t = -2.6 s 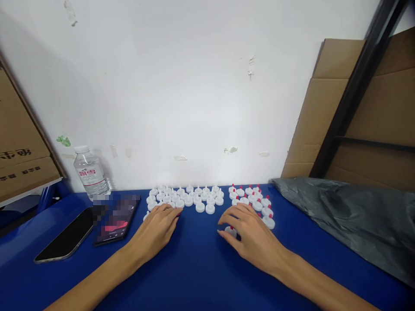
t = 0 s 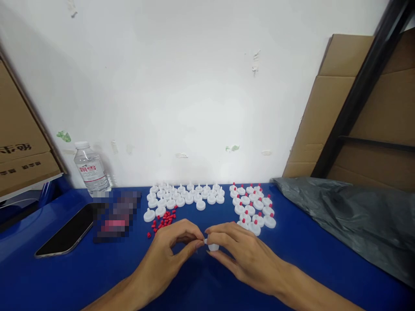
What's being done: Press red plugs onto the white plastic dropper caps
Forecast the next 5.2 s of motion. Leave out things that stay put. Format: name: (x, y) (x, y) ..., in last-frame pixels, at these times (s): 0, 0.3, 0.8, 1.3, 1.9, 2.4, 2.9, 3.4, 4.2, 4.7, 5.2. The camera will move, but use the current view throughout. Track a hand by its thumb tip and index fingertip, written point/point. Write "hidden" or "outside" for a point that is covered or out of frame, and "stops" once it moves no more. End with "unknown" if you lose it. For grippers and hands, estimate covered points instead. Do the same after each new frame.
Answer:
white dropper cap: (213, 244) (211, 242) (208, 246) (211, 227) (227, 212) stops
white dropper cap: (220, 199) (220, 199) (220, 199) (220, 199) (220, 199) (219, 199) (219, 194) (213, 228) (213, 228) (209, 231) (208, 235)
small red plug: (203, 241) (200, 241) (199, 245) (212, 219) (228, 206) hidden hidden hidden (229, 206) stops
left hand: (203, 240)/(204, 244) (200, 239)/(201, 249) (202, 243)/(196, 264) (176, 217)/(179, 218) (172, 218)/(175, 218) (172, 219)/(175, 221) (175, 215)/(176, 219) (171, 223)/(179, 221) (194, 235)/(200, 230) (193, 236)/(205, 229) (196, 239)/(199, 231)
right hand: (215, 252)/(206, 244) (218, 250)/(208, 247) (213, 258)/(205, 257) (210, 248)/(206, 228) (224, 220)/(225, 213) (220, 202)/(216, 195) (218, 200)/(213, 187) (216, 235)/(199, 217) (216, 237)/(206, 206) (211, 244)/(205, 217) (207, 248)/(206, 220)

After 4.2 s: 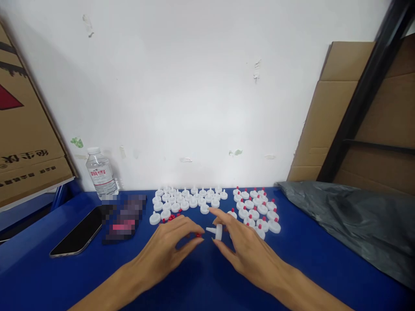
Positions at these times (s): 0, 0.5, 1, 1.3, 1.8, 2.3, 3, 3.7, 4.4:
white dropper cap: (217, 232) (214, 234) (213, 238) (213, 243) (212, 252) (211, 253) (212, 247) (216, 225) (225, 225)
small red plug: (199, 235) (203, 235) (200, 237) (201, 246) (199, 251) (201, 247) (202, 242) (216, 218) hidden
left hand: (199, 238)/(204, 234) (198, 239)/(209, 233) (201, 242)/(203, 234) (201, 248)/(203, 256) (200, 254)/(198, 271) (202, 258)/(200, 277) (196, 238)/(198, 231) (184, 218)/(187, 217) (182, 221)/(186, 222)
right hand: (220, 240)/(210, 210) (216, 247)/(209, 220) (211, 251)/(210, 223) (211, 254)/(207, 236) (211, 266)/(206, 245) (215, 272)/(206, 265) (212, 257)/(205, 255) (217, 234)/(214, 231) (224, 228)/(216, 223)

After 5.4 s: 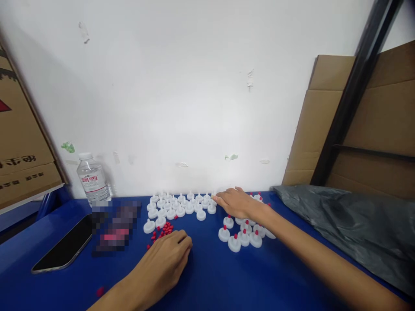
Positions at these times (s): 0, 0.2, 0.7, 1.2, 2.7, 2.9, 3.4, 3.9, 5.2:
white dropper cap: (219, 200) (220, 200) (229, 215) (226, 230) (211, 242) (209, 247) (206, 253) (203, 253) (225, 203)
small red plug: hidden hidden hidden hidden (201, 242) (198, 246) (197, 252) (197, 251) (228, 199)
left hand: (187, 246)/(191, 254) (182, 234)/(188, 236) (171, 230)/(171, 238) (168, 241)/(165, 250) (195, 246)/(207, 240) (197, 248)/(210, 245) (197, 253)/(199, 266) (197, 251)/(199, 267) (171, 218)/(174, 223)
right hand: (213, 200)/(222, 206) (214, 200)/(222, 208) (224, 216)/(223, 212) (224, 234)/(214, 226) (216, 251)/(203, 236) (215, 255)/(201, 240) (215, 260)/(201, 255) (212, 263)/(200, 257) (233, 205)/(229, 204)

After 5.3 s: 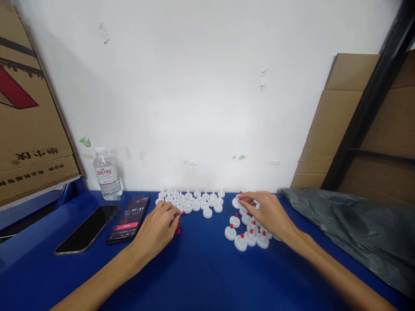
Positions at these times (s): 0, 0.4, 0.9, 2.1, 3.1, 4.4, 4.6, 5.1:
white dropper cap: (207, 213) (207, 213) (205, 223) (206, 247) (209, 236) (211, 238) (212, 240) (214, 236)
small red plug: hidden hidden hidden (187, 234) (195, 234) (200, 237) (200, 240) (204, 235)
left hand: (177, 214)/(181, 217) (183, 219)/(189, 220) (182, 220)/(192, 219) (200, 232)/(191, 231) (203, 227)/(192, 226) (201, 238)/(200, 254) (204, 240)/(201, 260) (204, 236)/(203, 253)
right hand: (241, 199)/(237, 200) (230, 194)/(230, 199) (204, 227)/(198, 212) (206, 259)/(198, 256) (213, 247)/(201, 242) (229, 248)/(207, 245) (230, 250)/(208, 251) (220, 241)/(206, 238)

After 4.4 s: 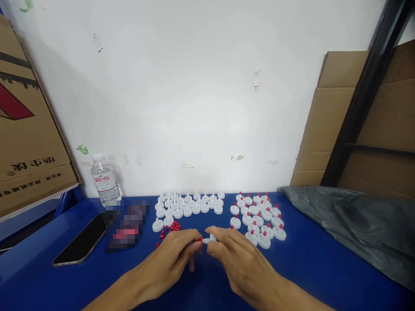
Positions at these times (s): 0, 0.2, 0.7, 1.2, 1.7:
white dropper cap: (211, 241) (212, 243) (214, 239) (235, 202) (228, 197)
small red plug: (200, 241) (201, 243) (204, 239) (228, 200) hidden
left hand: (202, 242)/(201, 258) (204, 244)/(202, 265) (204, 239)/(204, 257) (183, 216)/(188, 217) (180, 232)/(181, 236)
right hand: (229, 250)/(207, 249) (231, 252)/(208, 255) (221, 244)/(206, 242) (234, 203)/(230, 201) (225, 193)/(227, 190)

